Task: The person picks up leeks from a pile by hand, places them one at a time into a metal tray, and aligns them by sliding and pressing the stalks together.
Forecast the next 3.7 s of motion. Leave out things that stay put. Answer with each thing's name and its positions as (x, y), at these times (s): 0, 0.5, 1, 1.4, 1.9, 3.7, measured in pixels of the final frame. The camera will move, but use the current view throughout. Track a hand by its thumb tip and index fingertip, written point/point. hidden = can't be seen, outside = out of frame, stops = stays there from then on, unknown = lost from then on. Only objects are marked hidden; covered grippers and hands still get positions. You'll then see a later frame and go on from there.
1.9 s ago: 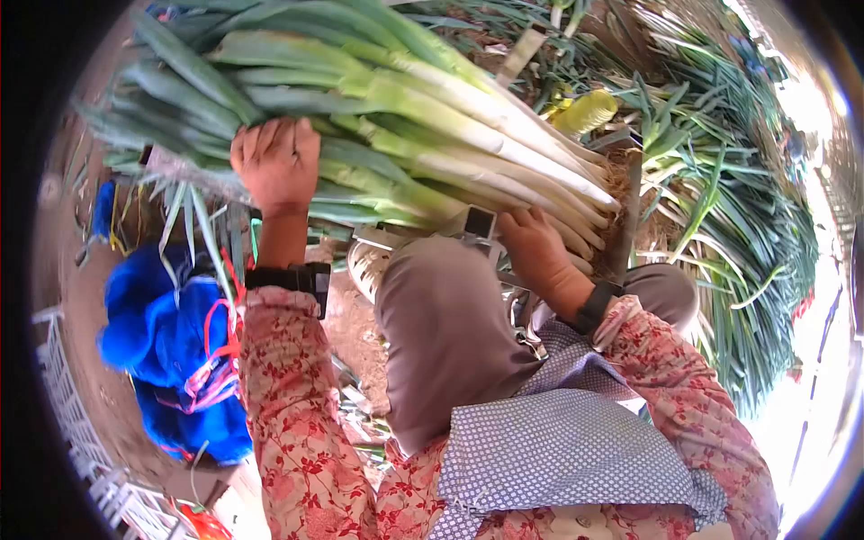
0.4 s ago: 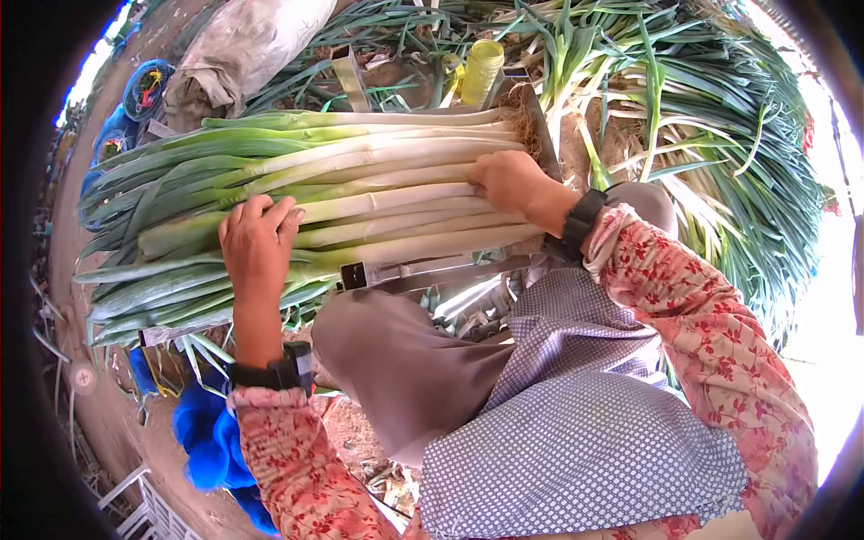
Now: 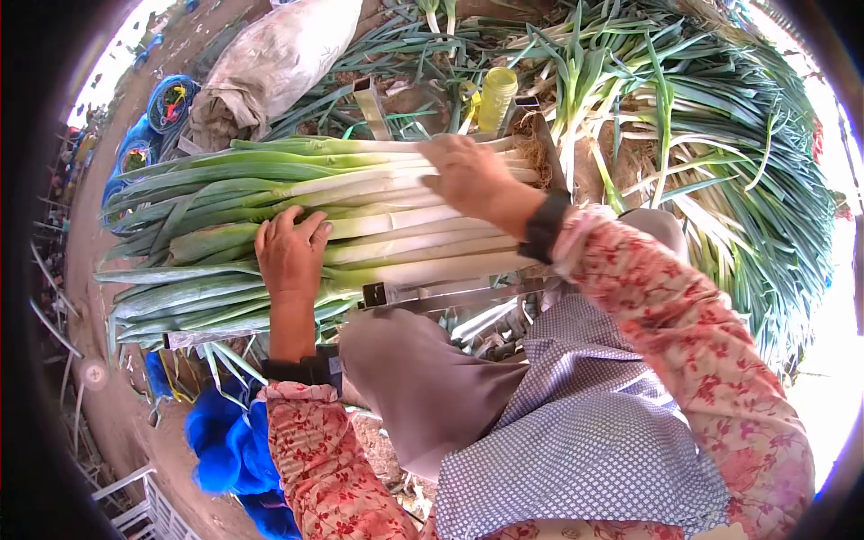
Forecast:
left hand: (326, 228)/(318, 217) (292, 174)/(271, 142) (301, 179)/(287, 168) (295, 180)/(285, 167) (543, 157)/(509, 136) unknown
right hand: (425, 175)/(423, 149) (399, 213)/(402, 182) (424, 188)/(432, 158) (441, 190)/(442, 179) (680, 206)/(679, 196) unknown

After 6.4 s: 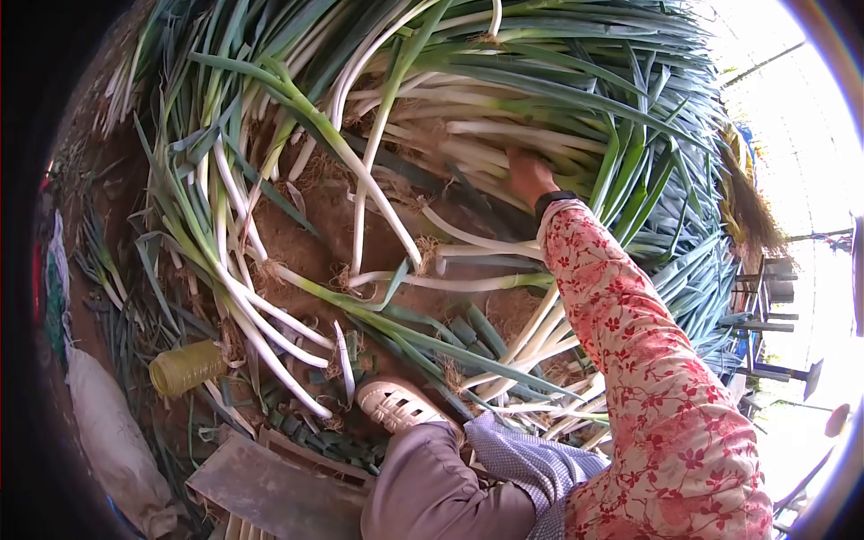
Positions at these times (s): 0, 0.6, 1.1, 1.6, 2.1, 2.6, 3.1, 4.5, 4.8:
long curved leek: hidden (531, 245) (378, 88) hidden hidden hidden hidden outside outside

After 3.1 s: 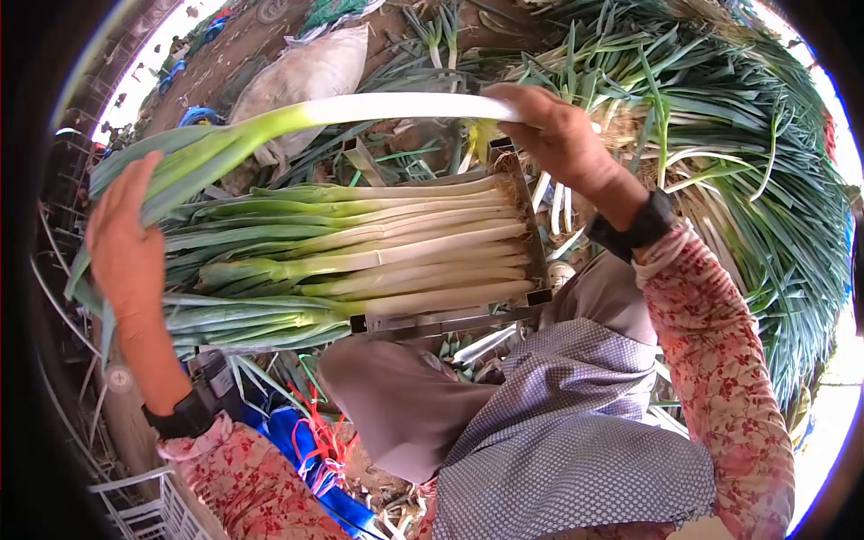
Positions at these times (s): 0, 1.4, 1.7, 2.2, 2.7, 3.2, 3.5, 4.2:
long curved leek: (313, 113) (336, 200) (348, 192) (357, 192) (346, 216) (352, 238) (362, 241) (358, 244)
left hand: (130, 226)/(146, 152) (227, 243)/(241, 210) (254, 208)/(264, 191) (308, 205)/(301, 185) (279, 243)/(279, 217) (279, 258)/(278, 240) (308, 256)/(305, 238) (312, 257)/(305, 242)
right hand: (507, 124)/(491, 93) (449, 192)/(437, 175) (444, 178)/(432, 168) (449, 185)/(438, 173) (463, 204)/(444, 191) (449, 230)/(423, 219) (468, 235)/(447, 225) (575, 185)/(583, 180)

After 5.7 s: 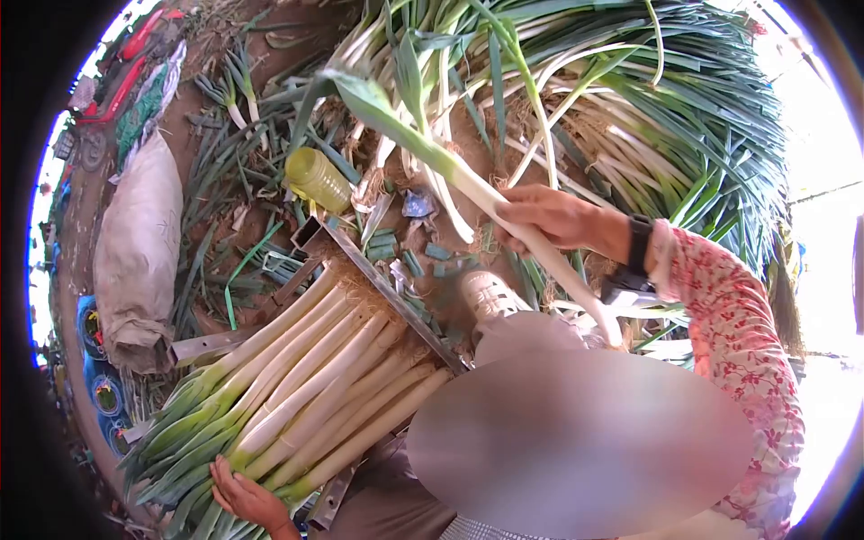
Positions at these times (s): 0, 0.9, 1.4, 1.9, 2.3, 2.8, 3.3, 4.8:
thick leek with broad leaves: (452, 169) (654, 434) (356, 435) (280, 412) (161, 482) (157, 447) (217, 373) (212, 377)
right hand: (498, 206)/(495, 221) (704, 402)/(654, 392) (639, 386)/(630, 367) (585, 391)/(586, 359) (388, 443)/(323, 394) (200, 413)/(182, 387) (253, 335)/(256, 322) (306, 297)/(305, 297)

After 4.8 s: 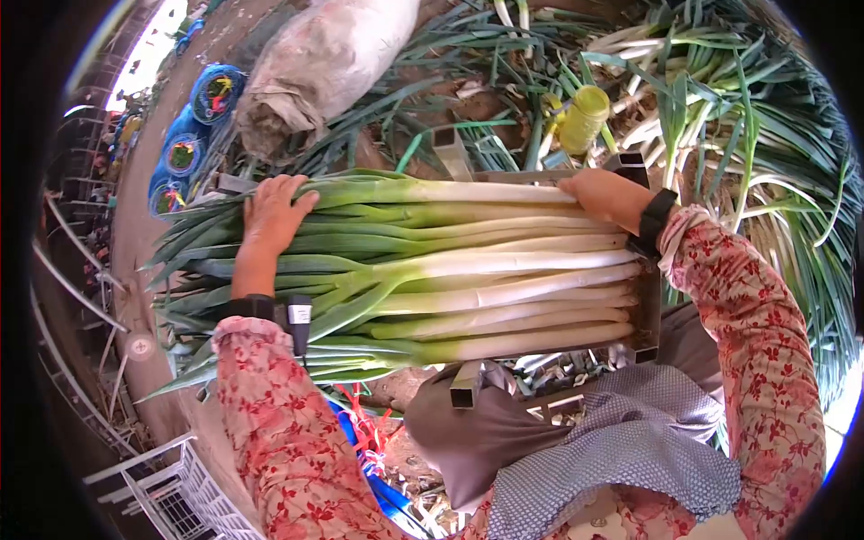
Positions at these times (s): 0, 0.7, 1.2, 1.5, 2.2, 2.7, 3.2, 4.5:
thick leek with broad leaves: (405, 190) (430, 187) (416, 187) stops
slender leek: (671, 148) (671, 148) (671, 148) (671, 148) (706, 139) (615, 157) (437, 213) (432, 203)
left hand: (313, 199)/(298, 178) (311, 197)/(303, 176) (295, 188)/(259, 161) (391, 223)/(365, 156) (422, 298)/(416, 247) (410, 287)/(409, 260) (407, 264)/(399, 227) (375, 214)/(346, 191)
right hand: (580, 196)/(572, 195) (581, 204)/(580, 203) (706, 155)/(690, 146) (673, 222)/(676, 223) (707, 165)/(702, 165) (680, 37)/outside (518, 209)/(492, 194) (598, 211)/(599, 211)

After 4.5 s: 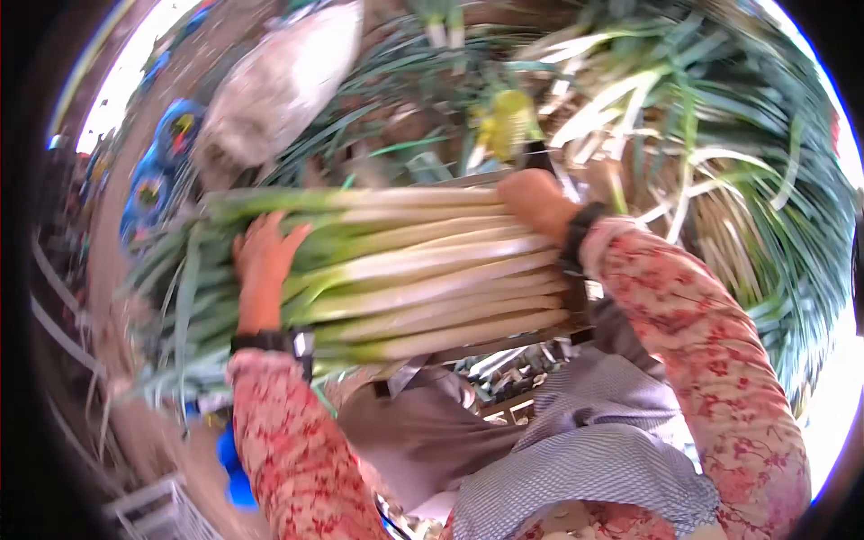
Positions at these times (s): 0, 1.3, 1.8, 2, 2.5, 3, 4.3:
long leek with pale green leaves: hidden hidden hidden hidden (692, 176) (684, 118) (351, 243)

